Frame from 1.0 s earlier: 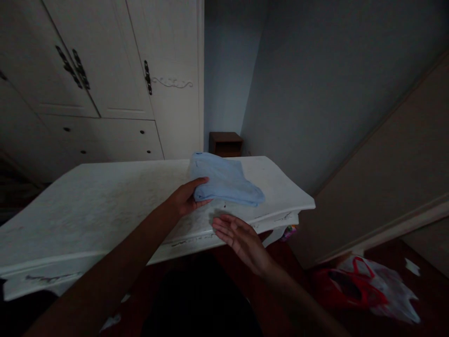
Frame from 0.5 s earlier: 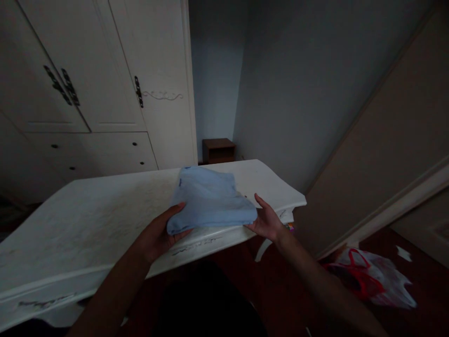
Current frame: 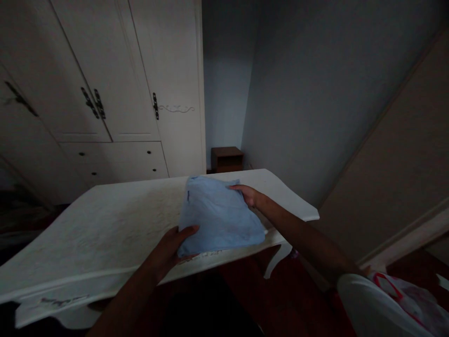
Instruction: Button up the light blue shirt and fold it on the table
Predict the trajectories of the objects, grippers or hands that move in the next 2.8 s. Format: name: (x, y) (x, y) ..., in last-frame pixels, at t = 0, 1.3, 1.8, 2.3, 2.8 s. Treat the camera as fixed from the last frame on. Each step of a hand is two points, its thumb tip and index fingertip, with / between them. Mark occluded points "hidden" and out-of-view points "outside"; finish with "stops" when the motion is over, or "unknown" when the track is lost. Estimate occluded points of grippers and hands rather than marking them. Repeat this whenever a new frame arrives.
folded light blue shirt: (217, 216) (268, 196) stops
left hand: (199, 226)/(198, 226) (262, 198)/(253, 197) (284, 210)/(275, 193) (288, 235)/(284, 208) (285, 231)/(284, 208)
right hand: (229, 190)/(226, 193) (268, 177)/(268, 176) (260, 166)/(262, 161) (244, 174)/(245, 168) (260, 178)/(263, 174)

